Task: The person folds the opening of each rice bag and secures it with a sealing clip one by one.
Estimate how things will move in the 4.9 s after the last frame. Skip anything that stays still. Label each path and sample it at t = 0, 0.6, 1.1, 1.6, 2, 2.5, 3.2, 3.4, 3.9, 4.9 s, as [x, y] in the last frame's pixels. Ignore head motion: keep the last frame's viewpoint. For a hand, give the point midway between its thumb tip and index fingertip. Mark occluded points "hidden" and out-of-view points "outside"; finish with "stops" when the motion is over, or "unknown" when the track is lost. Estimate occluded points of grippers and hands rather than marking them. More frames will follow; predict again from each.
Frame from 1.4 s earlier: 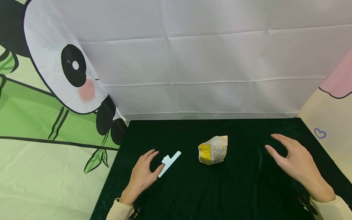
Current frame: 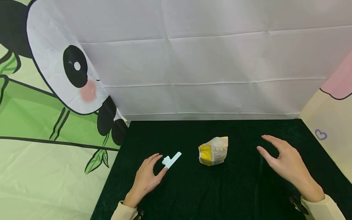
left hand: [160, 161] [162, 161] [163, 162] [166, 161] [167, 160] [169, 159] [172, 159] [173, 158] stops
right hand: [255, 142] [250, 142] [248, 142] [246, 142] [243, 142] [242, 141] [239, 142] unknown

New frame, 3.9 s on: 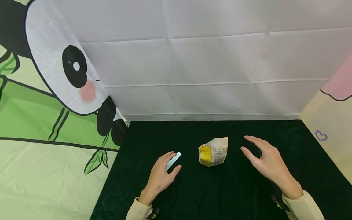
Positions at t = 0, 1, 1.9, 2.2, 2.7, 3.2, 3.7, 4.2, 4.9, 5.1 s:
left hand: [174, 159] [175, 160] [176, 160] [178, 159] [180, 159] [182, 159] [183, 160] [186, 158] [188, 155] [189, 154]
right hand: [238, 143] [233, 142] [232, 141] stops

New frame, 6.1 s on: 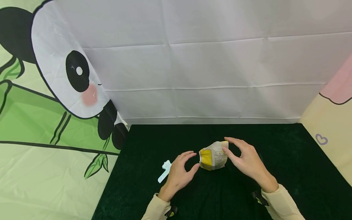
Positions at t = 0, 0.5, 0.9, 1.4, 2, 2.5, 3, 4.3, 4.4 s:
left hand: [193, 158] [195, 158] [196, 157] [196, 155] [199, 153] [202, 151] [205, 150] [206, 144] [206, 144]

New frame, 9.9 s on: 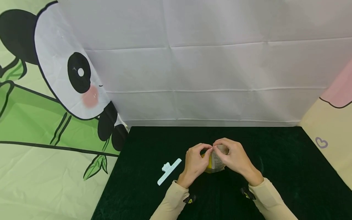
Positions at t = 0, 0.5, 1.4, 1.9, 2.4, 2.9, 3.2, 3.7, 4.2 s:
left hand: [207, 148] [206, 149] [205, 149] [203, 150] [204, 151] [204, 151] [204, 150] [202, 154] [203, 151]

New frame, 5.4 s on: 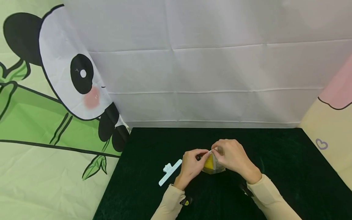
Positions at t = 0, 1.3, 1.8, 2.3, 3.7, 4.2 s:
left hand: [204, 152] [200, 153] [199, 154] [200, 152] [201, 153] [198, 158]
right hand: [207, 150] [202, 152] [203, 151] [203, 150] [202, 151] [201, 154]

